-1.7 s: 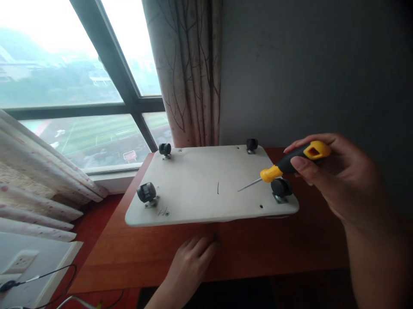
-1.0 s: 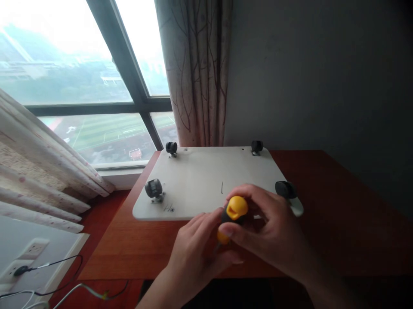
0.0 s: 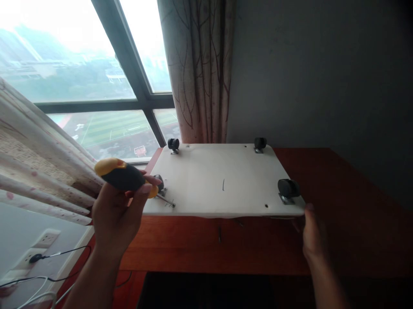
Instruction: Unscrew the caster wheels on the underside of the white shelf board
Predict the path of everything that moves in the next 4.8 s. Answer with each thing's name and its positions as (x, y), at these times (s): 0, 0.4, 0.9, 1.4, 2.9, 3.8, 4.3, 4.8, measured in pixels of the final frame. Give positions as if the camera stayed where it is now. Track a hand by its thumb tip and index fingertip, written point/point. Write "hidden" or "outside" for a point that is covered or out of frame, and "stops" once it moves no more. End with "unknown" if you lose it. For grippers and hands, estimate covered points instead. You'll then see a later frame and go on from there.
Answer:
yellow and black screwdriver: (133, 182) (132, 183) (133, 181) (136, 179) (143, 170) (145, 169) (150, 167) (147, 175)
left hand: (152, 184)/(144, 176) (153, 187)/(145, 177) (153, 185)/(145, 177) (155, 183)/(147, 174) (157, 178)/(147, 168) (121, 148)/(139, 145) (145, 150)/(150, 142) (153, 163)/(136, 146)
right hand: (306, 204)/(295, 207) (292, 221)/(281, 223) (244, 227)/(243, 218) (243, 227)/(243, 218) (278, 223)/(274, 221) (306, 208)/(299, 199) (306, 209)/(299, 201) (306, 209)/(298, 203)

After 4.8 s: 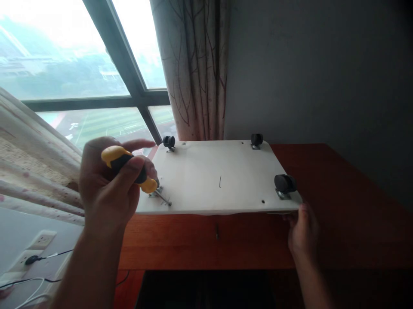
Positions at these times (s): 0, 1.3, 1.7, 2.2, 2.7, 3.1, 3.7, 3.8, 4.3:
yellow and black screwdriver: (137, 173) (132, 172) (133, 171) (133, 167) (134, 166) (132, 166) (132, 168) (128, 171) (123, 173)
left hand: (143, 161)/(124, 143) (113, 156)/(126, 137) (120, 159)/(126, 141) (100, 153)/(131, 139) (100, 151)/(133, 140) (90, 150)/(125, 140) (115, 156)/(123, 145) (121, 159)/(120, 142) (119, 159)/(121, 137)
right hand: (301, 205)/(294, 198) (302, 205)/(295, 197) (301, 204)/(295, 196) (302, 205)/(295, 197) (302, 204)/(295, 198) (301, 204)/(296, 196) (316, 209)/(310, 198) (331, 217)/(327, 202) (206, 208)/(201, 201)

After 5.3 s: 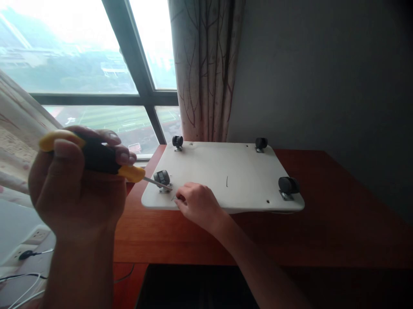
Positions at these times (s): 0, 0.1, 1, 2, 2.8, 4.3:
yellow and black screwdriver: (105, 160) (107, 161) (122, 175) (127, 172) (181, 113) (188, 113)
dark metal screw: (177, 198) (177, 198) (234, 227) (232, 227) (228, 225) (228, 225)
right hand: (177, 199)/(178, 202) (177, 199)/(177, 202) (239, 231)/(234, 229) (242, 230)/(236, 222) (303, 198)/(303, 192) (302, 198)/(301, 192)

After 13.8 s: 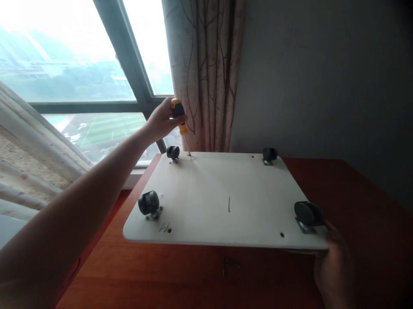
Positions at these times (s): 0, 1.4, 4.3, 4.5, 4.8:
left hand: (187, 120)/(182, 110) (184, 118)/(187, 112) (188, 116)/(185, 101) unknown

